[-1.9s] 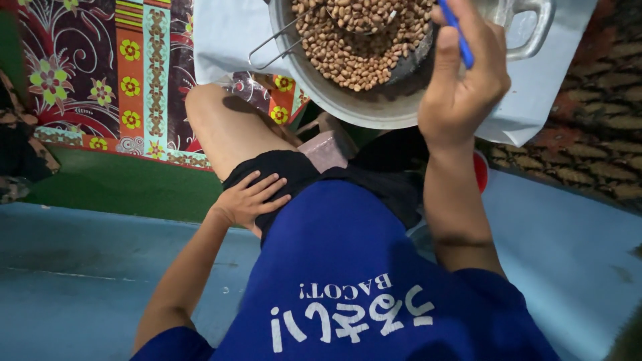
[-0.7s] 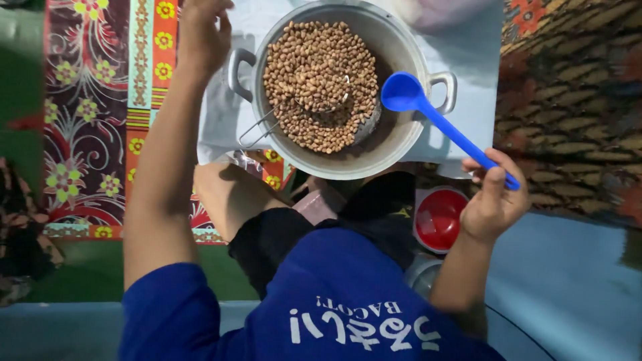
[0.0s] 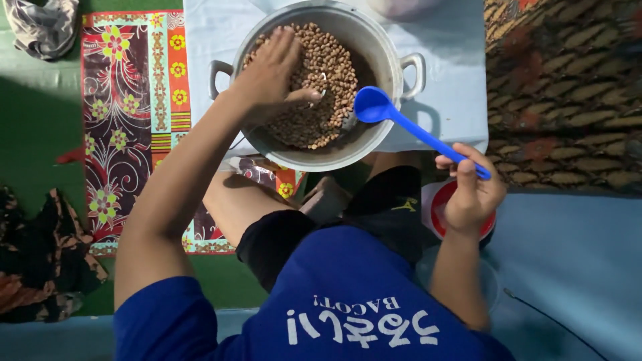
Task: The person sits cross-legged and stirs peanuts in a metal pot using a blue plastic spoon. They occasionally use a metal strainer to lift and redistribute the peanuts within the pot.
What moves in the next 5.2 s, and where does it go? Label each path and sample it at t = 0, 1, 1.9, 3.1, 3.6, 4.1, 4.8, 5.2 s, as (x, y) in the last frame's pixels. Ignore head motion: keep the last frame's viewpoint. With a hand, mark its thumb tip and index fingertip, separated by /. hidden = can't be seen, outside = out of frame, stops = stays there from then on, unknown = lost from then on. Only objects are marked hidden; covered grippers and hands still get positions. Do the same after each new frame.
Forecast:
blue plastic ladle: (411, 126) (379, 94) (368, 149) (320, 119) (336, 124) (318, 110) (327, 102) (310, 108)
left hand: (320, 96)/(299, 36) (273, 201)/(273, 190) (281, 272)/(290, 245) (280, 269)/(282, 240) stops
right hand: (467, 160)/(457, 146) (401, 128)/(399, 112) (422, 146)/(409, 145) (356, 155)/(354, 137) (383, 151)/(379, 136) (354, 138)/(349, 120) (339, 119)/(337, 99) (326, 120)/(321, 101)

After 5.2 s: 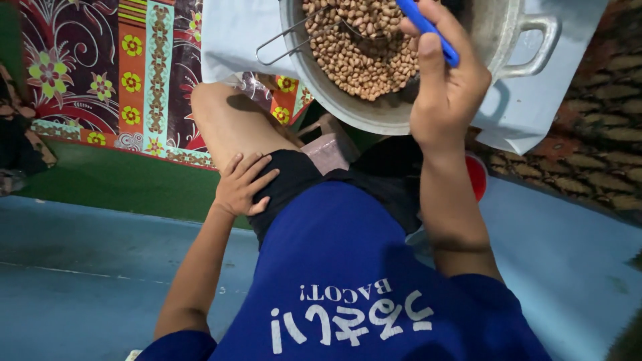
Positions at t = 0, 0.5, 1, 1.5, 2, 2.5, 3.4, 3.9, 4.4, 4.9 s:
blue plastic ladle: (413, 12) (453, 11) (516, 22) (483, 57) (432, 99) (435, 96) (503, 42) (472, 41) (447, 89) (427, 89)
right hand: (432, 40)/(432, 6) (460, 31)/outside (513, 49)/(521, 12) (503, 98)/(499, 76) (475, 139)/(455, 126) (514, 106)/(489, 103) (495, 116)/(515, 82) (472, 101)/(476, 72) (507, 123)/(479, 112) (509, 100)/(477, 100)

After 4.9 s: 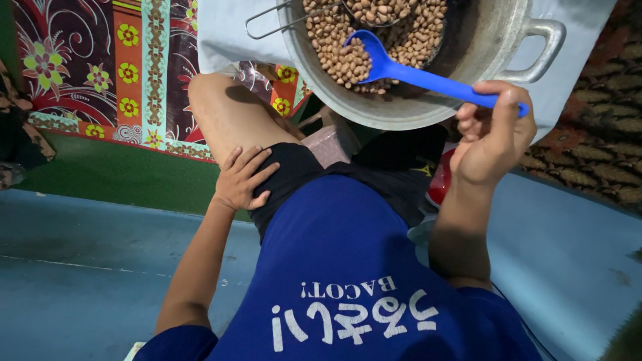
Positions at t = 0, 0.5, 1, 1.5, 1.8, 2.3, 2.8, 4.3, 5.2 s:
blue plastic ladle: (429, 80) (453, 61) (486, 35) (484, 32) (459, 52) (438, 87) (418, 82) (522, 35) (437, 91)
right hand: (514, 92)/(481, 92) (541, 116)/(515, 98) (481, 106)/(499, 70) (475, 88)/(488, 59) (479, 103)/(475, 77) (504, 119)/(473, 104) (506, 94)/(475, 88) (526, 90)/(538, 46) (482, 143)/(460, 124)

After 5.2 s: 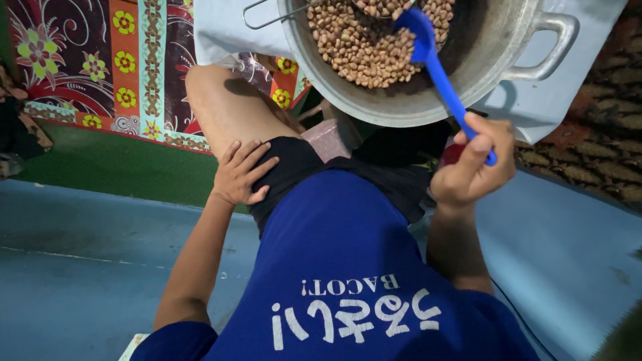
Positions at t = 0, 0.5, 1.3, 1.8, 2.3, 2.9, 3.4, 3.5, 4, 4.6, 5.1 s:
blue plastic ladle: (443, 83) (422, 89) (516, 44) (563, 38) (458, 65) (441, 84) (444, 80) (458, 71) outside outside (451, 32)
left hand: (270, 190)/(279, 159) (270, 189)/(279, 159) (269, 187)/(278, 158) (268, 187)/(277, 159) (268, 188)/(277, 159) (268, 186)/(277, 158) (268, 186)/(277, 158) (267, 186)/(277, 158) (268, 181)/(276, 152) (266, 170)/(275, 143) (266, 168)/(275, 140)
right hand: (489, 138)/(466, 118) (508, 115)/(476, 107) (541, 123)/(540, 84) (532, 117)/(564, 69) (473, 126)/(467, 101) (527, 103)/(491, 98) (539, 113)/(509, 100) (544, 117)/(519, 98) (504, 79)/(521, 39) (514, 66)/(520, 36) (466, 88)/(452, 66)

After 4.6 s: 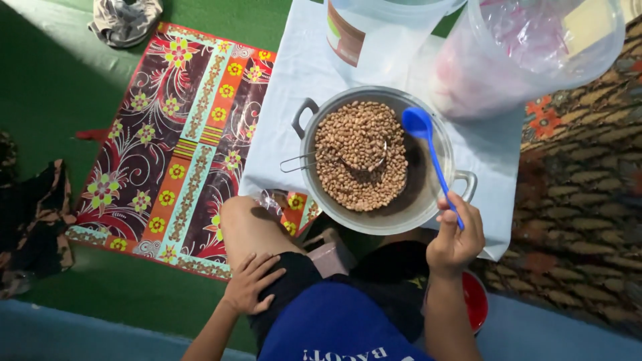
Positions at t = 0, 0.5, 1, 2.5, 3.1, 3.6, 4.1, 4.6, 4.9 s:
blue plastic ladle: (434, 160) (409, 191) (407, 200) (421, 181) (413, 217) (423, 203) (423, 163) (419, 203) (411, 218)
left hand: (275, 295)/(286, 270) (275, 293)/(286, 268) (279, 298)/(288, 271) (280, 309)/(290, 279) stops
right hand: (451, 211)/(451, 195) (423, 223)/(415, 211) (469, 206)/(448, 204) (427, 225)/(428, 203) (481, 230)/(458, 221) (503, 232)/(480, 218) (434, 227)/(439, 202) (449, 246)/(437, 223) (485, 236)/(456, 231)

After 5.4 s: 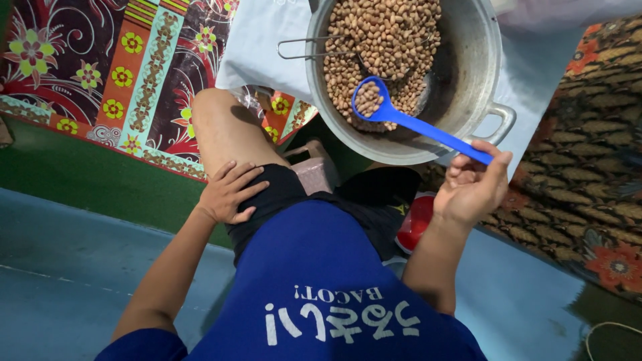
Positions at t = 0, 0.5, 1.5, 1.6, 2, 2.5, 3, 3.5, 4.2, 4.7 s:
blue plastic ladle: (419, 126) (462, 75) (428, 137) (428, 135) (418, 133) (462, 86) (471, 75) (479, 89) (480, 135) (478, 142)
metal wire strainer: (378, 48) (378, 48) (378, 48) (378, 48) (378, 48) (378, 48) (378, 48) (378, 48) (391, 30) (390, 30)
left hand: (256, 211)/(269, 184) (255, 212)/(268, 185) (256, 214)/(269, 186) (256, 214)/(269, 186) (255, 213)/(269, 185) (256, 213)/(269, 185) (255, 214)/(269, 186) (264, 157)/(260, 156) (268, 8)/(274, 54) (265, 5)/(270, 42)
right hand: (512, 156)/(479, 143) (469, 148)/(478, 123) (496, 156)/(467, 151) (500, 151)/(471, 146) (507, 154)/(480, 145) (497, 167)/(498, 142) (468, 153)/(482, 126) (506, 167)/(512, 141) (532, 201)/(519, 177) (531, 203)/(513, 179)

